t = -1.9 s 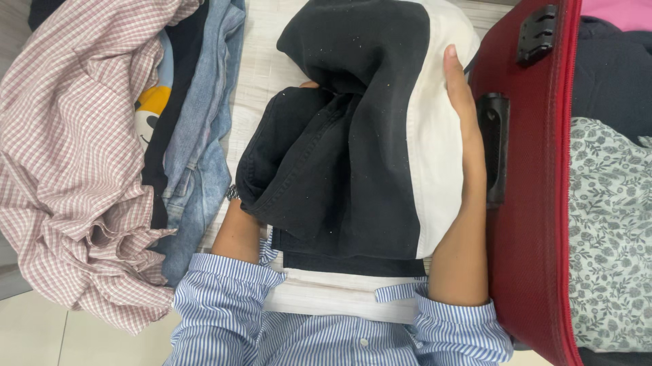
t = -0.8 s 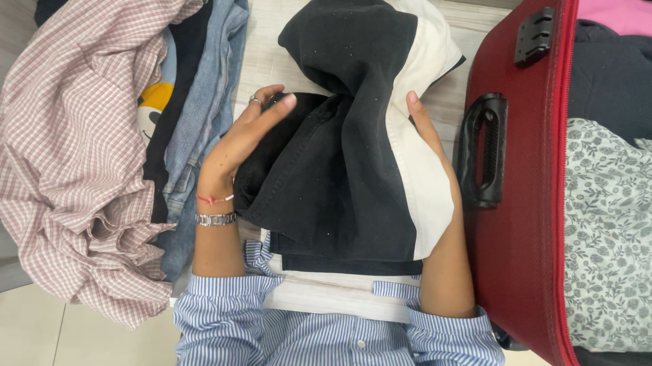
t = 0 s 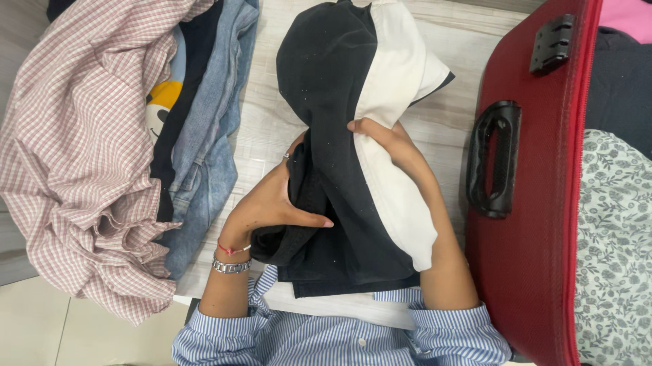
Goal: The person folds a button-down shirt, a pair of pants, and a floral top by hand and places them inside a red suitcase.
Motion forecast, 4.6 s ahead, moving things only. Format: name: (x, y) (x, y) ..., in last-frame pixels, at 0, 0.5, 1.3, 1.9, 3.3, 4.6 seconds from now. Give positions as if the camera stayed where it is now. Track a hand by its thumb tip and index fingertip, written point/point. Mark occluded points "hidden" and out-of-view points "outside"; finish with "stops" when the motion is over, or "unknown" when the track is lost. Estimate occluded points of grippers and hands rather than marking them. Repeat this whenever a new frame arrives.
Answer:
black pants with white stripe: (346, 158) (380, 119) (270, 158) (132, 168) (127, 170) (126, 164)
left hand: (330, 229)/(313, 129) (277, 234)/(267, 148) (85, 222)/(10, 227) (18, 229)/outside outside (150, 194)/(125, 168)
right hand: (353, 121)/(352, 124) (443, 53)/(408, 56) outside (116, 38)/(143, 22) (114, 258)/(135, 203) unknown

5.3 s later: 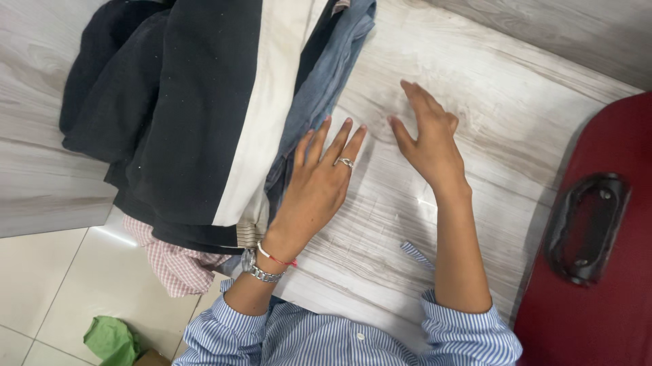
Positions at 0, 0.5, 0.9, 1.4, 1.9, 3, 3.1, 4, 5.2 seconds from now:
grey-green floral top: hidden outside outside outside outside outside outside outside (489, 171)
left hand: (343, 169)/(361, 129) (404, 199)/(437, 177) (431, 204)/(475, 186) outside outside outside outside (534, 165)/(621, 198) (369, 144)/(399, 140)
right hand: (389, 120)/(403, 83) (459, 233)/(471, 199) outside outside outside outside outside outside (569, 182)/(622, 152)

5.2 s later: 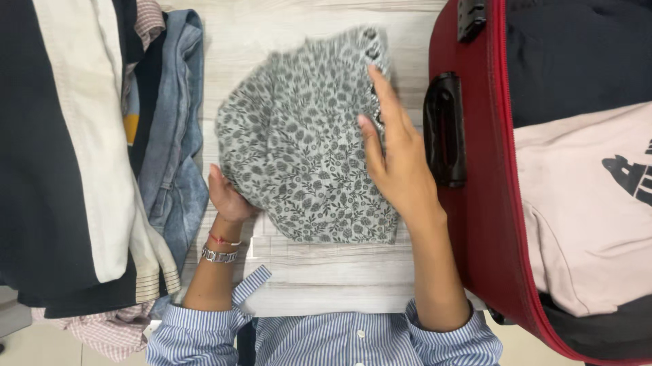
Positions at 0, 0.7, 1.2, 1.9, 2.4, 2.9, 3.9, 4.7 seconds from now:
grey-green floral top: (311, 142) (293, 163) (308, 157) (289, 148) (277, 144) (274, 146) (296, 138) (292, 138)
left hand: (224, 168)/(259, 146) (239, 148)/(239, 141) (259, 165)/(248, 133) (208, 147)/(197, 140) (188, 141)/(185, 142) (166, 139)/(166, 141) (276, 194)/(271, 161) (228, 163)/(233, 159)
right hand: (359, 121)/(380, 72) (326, 134)/(338, 98) (247, 158)/(278, 114) (430, 91)/(424, 55) (297, 222)/(265, 155) (333, 142)/(314, 123) (355, 127)/(347, 35) (326, 159)/(321, 91)

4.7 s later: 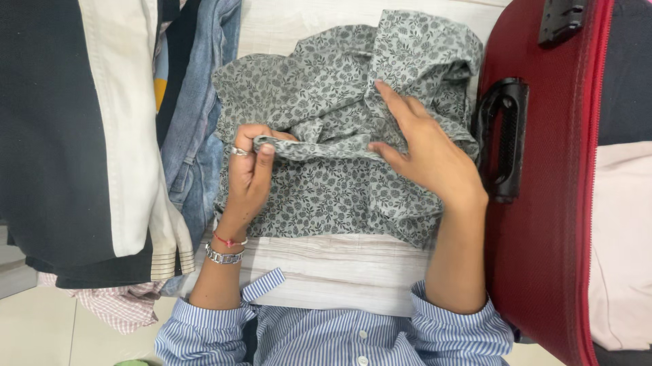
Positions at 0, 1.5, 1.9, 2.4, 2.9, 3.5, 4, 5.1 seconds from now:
grey-green floral top: (341, 127) (344, 139) (360, 186) (359, 192) (373, 209) (365, 173) (347, 146) (338, 151)
left hand: (271, 144)/(275, 141) (311, 131)/(309, 97) (325, 98)/(320, 54) (307, 120)/(305, 87) (327, 228)/(345, 169) (322, 68)/(330, 33) unknown
right hand: (370, 153)/(377, 82) (382, 170)/(364, 131) (404, 235)/(425, 205) (426, 314)/(374, 260) (446, 285)/(396, 212) (410, 313)/(382, 225) (395, 299)/(381, 215) (379, 126)/(396, 69)

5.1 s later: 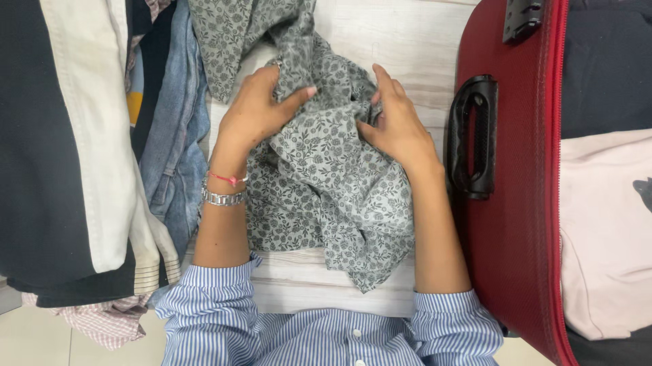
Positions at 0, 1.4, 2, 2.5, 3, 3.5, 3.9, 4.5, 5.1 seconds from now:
grey-green floral top: (321, 153) (341, 52) (344, 119) (338, 123) (351, 117) (325, 119) (346, 140) (361, 116) (357, 113)
left hand: (313, 95)/(286, 93) (321, 53)/(306, 56) (318, 61)/(282, 37) (316, 75)/(295, 96) (349, 87)/(333, 63) (283, 120)/(295, 74) (336, 133)/(331, 63) (297, 203)/(298, 151) (337, 130)/(335, 77)
right hand: (359, 127)/(372, 71) (371, 127)/(365, 112) (312, 244)/(280, 219) (367, 112)/(391, 54) (379, 130)/(387, 39) (430, 71)/(425, 51) (436, 65)/(380, 60) (457, 31)/outside (395, 68)/(441, 17)

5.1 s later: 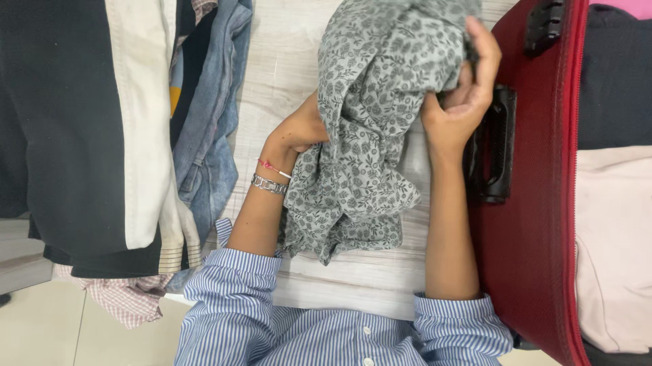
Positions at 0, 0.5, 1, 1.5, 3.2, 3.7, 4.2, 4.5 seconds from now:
grey-green floral top: (372, 122) (357, 141) (397, 109) (379, 128) outside (22, 230) (10, 223) (10, 223)
left hand: (351, 137)/(352, 87) (316, 183)/(353, 108) (337, 135)/(333, 31) (350, 179)/(329, 86) outside (88, 223)/outside (75, 209)/outside (195, 173)/(182, 141)
right hand: (412, 82)/(460, 36) (409, 92)/(423, 83) (477, 115)/(449, 72) (438, 88)/(442, 68) unknown

